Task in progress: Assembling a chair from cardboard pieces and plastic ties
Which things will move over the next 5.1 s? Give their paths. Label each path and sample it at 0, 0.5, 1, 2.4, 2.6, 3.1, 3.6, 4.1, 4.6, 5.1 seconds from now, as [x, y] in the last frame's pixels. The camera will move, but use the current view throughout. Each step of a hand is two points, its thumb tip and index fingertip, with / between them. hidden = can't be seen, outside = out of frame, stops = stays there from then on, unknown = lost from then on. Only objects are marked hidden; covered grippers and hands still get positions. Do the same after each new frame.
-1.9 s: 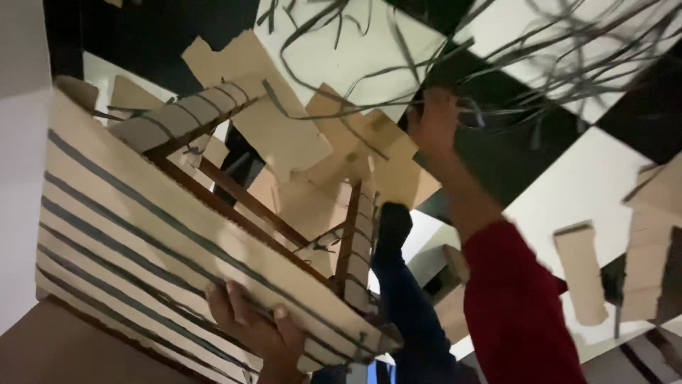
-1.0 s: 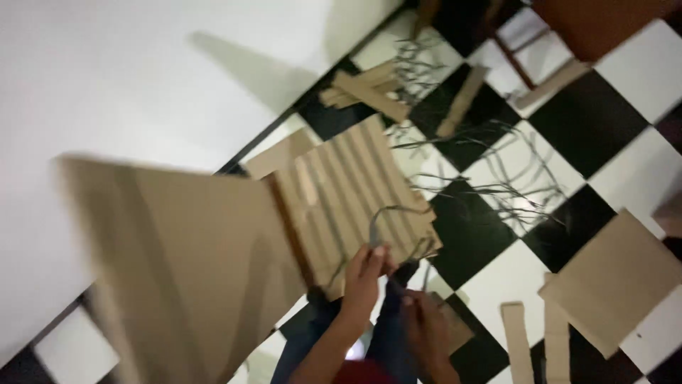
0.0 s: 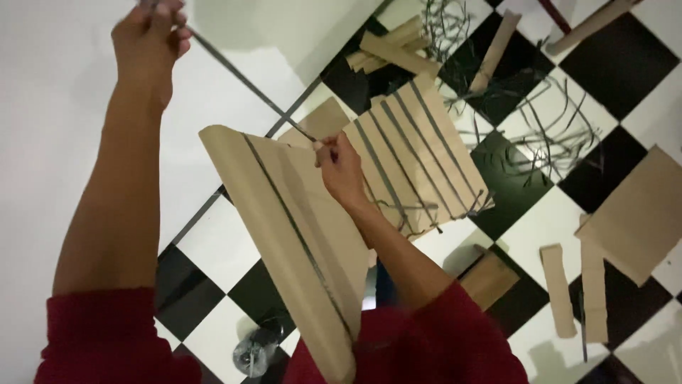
dark grey plastic tie: [266, 100] [303, 161] [314, 203] [339, 275] stops
left hand: [170, 6]/[180, 11] [207, 173]/[216, 173] [256, 269]/[262, 262] [336, 334]/[337, 334] [337, 335]/[339, 335] [328, 297]/[332, 294] [330, 292]/[332, 290] [332, 285]/[336, 286] [335, 297]/[334, 293] [333, 298]/[338, 295]
right hand: [320, 147]/[321, 145] [326, 190]/[325, 194] [349, 255]/[346, 260] [337, 297]/[337, 294] [342, 294]/[337, 297] [338, 300]/[335, 300] [349, 313]/[348, 312] [350, 303]/[353, 304] [350, 302]/[358, 297] [337, 302]/[344, 296]

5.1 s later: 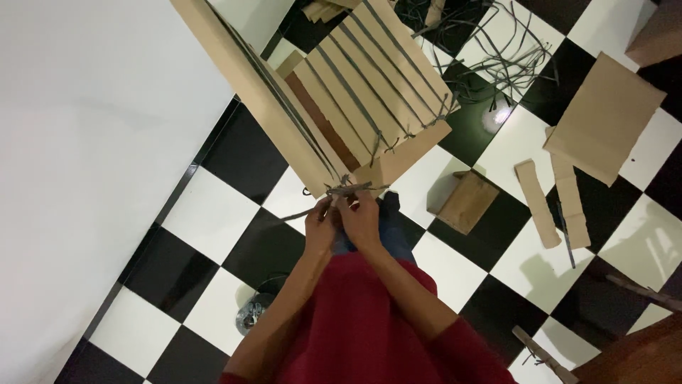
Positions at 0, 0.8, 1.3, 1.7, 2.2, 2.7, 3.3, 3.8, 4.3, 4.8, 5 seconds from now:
left hand: [332, 201]/[337, 200] [322, 200]/[325, 199] [309, 200]/[310, 197] [310, 199]/[312, 197] [307, 199]/[311, 198] [319, 196]/[313, 193] [329, 192]/[327, 185] [330, 196]/[324, 186] [337, 193]/[327, 185] stops
right hand: [338, 196]/[344, 192] [376, 188]/[372, 184] [389, 175]/[389, 174] [348, 186]/[361, 163] [340, 183]/[342, 178] [345, 181]/[345, 188] [346, 198]/[341, 205] [347, 197]/[339, 202] [348, 195]/[342, 195] [343, 192]/[347, 182] [344, 191]/[346, 178]

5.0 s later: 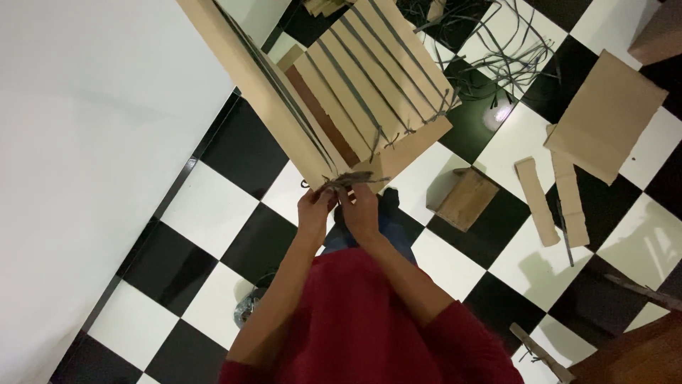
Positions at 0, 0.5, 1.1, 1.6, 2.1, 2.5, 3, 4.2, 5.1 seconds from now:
dark grey plastic tie: [334, 167] [332, 168] [332, 168] [332, 168] [330, 169] [332, 172] [269, 119] stops
left hand: [330, 191]/[327, 185] [327, 191]/[328, 187] [326, 190]/[328, 190] [328, 189]/[329, 185] [324, 188]/[327, 191] [322, 188]/[322, 187] [316, 210]/[316, 208] [389, 218]/[388, 217] [393, 93]/[364, 98]
right hand: [342, 187]/[344, 174] [339, 190]/[342, 185] [338, 195]/[336, 186] [339, 191]/[340, 184] [345, 185]/[343, 190] [351, 182]/[347, 183] [378, 198]/[377, 198] [474, 187]/[474, 193] [443, 128]/[442, 132]

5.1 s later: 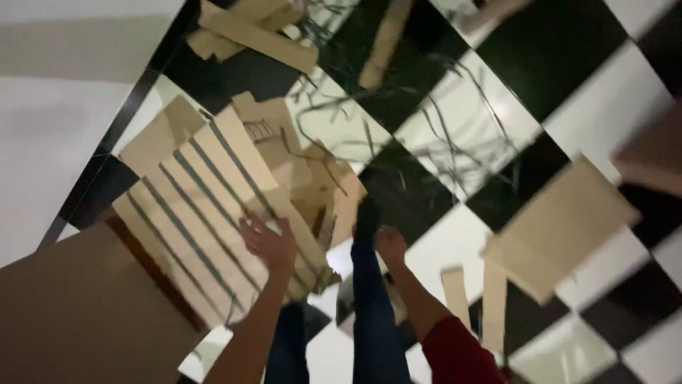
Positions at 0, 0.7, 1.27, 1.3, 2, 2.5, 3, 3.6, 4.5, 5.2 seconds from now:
dark grey plastic tie: hidden [348, 76] [356, 156] [347, 162] [114, 198] [47, 233] [63, 237] [47, 196] [84, 244] [138, 349]
left hand: [290, 221]/[253, 216] [277, 172]/[246, 170] [301, 196]/[269, 179] [316, 196]/[287, 178] unknown
right hand: [381, 232]/[383, 230] [357, 83]/[352, 75] [365, 186]/[365, 176] [362, 195]/[360, 187] [203, 261]/[209, 265] [102, 277]/[96, 284] [108, 280]/[108, 288] [103, 227]/[101, 238] [118, 314]/[120, 302] [156, 353]/[153, 341]

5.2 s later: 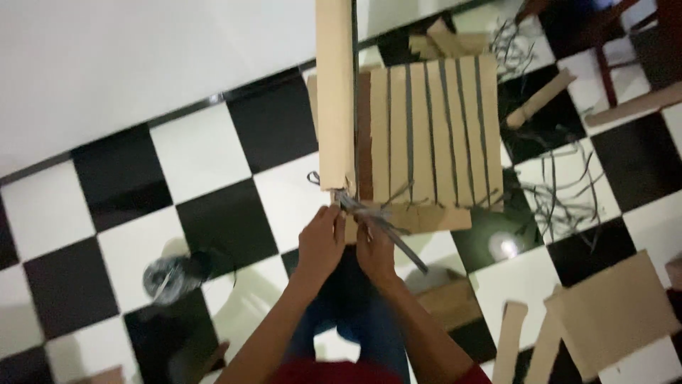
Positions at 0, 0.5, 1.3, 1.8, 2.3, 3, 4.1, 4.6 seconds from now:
dark grey plastic tie: [360, 211] [355, 241] [354, 232] [353, 244] [362, 231] [357, 222] [361, 214] [355, 229]
left hand: [342, 214]/[340, 221] [344, 260]/[342, 262] [362, 286]/[358, 286] [368, 305]/[362, 304] [353, 233]/[353, 219] [317, 267]/[320, 258] [360, 237]/[365, 225] [322, 248]/[328, 240]
right hand: [361, 227]/[355, 218] [364, 232]/[357, 233] [360, 229]/[356, 231] [352, 245]/[346, 241] [355, 251]/[348, 245] [365, 244]/[365, 250] [366, 228]/[363, 232] [372, 241]/[365, 233]

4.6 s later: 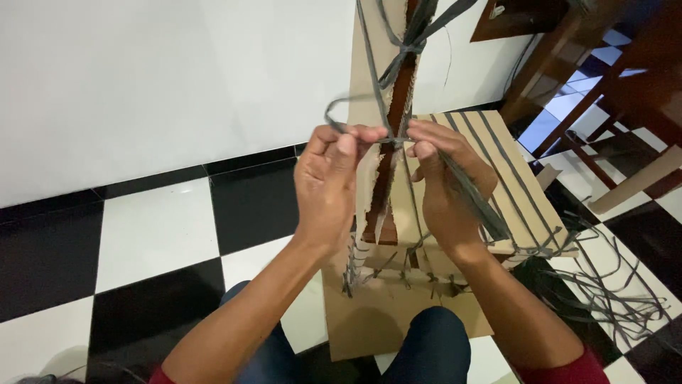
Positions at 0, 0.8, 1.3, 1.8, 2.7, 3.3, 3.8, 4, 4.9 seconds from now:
dark grey plastic tie: [394, 140] [396, 109] [400, 116] [414, 118] [404, 113] [405, 115] [405, 117] [403, 114] [398, 113]
left hand: [348, 138]/[357, 134] [302, 114]/[315, 115] [380, 124]/[382, 109] [388, 115]/[393, 109] [364, 136]/[369, 129] [375, 136]/[383, 129] [373, 129]/[378, 107] [377, 123]/[382, 113] [374, 136]/[377, 132]
right hand: [425, 138]/[412, 133] [429, 159]/[420, 179] [423, 124]/[425, 115] [445, 119]/[444, 126] [432, 104]/[438, 99] [419, 105]/[427, 97] [451, 116]/[449, 106] [439, 125]/[439, 121] [406, 97]/[414, 96]

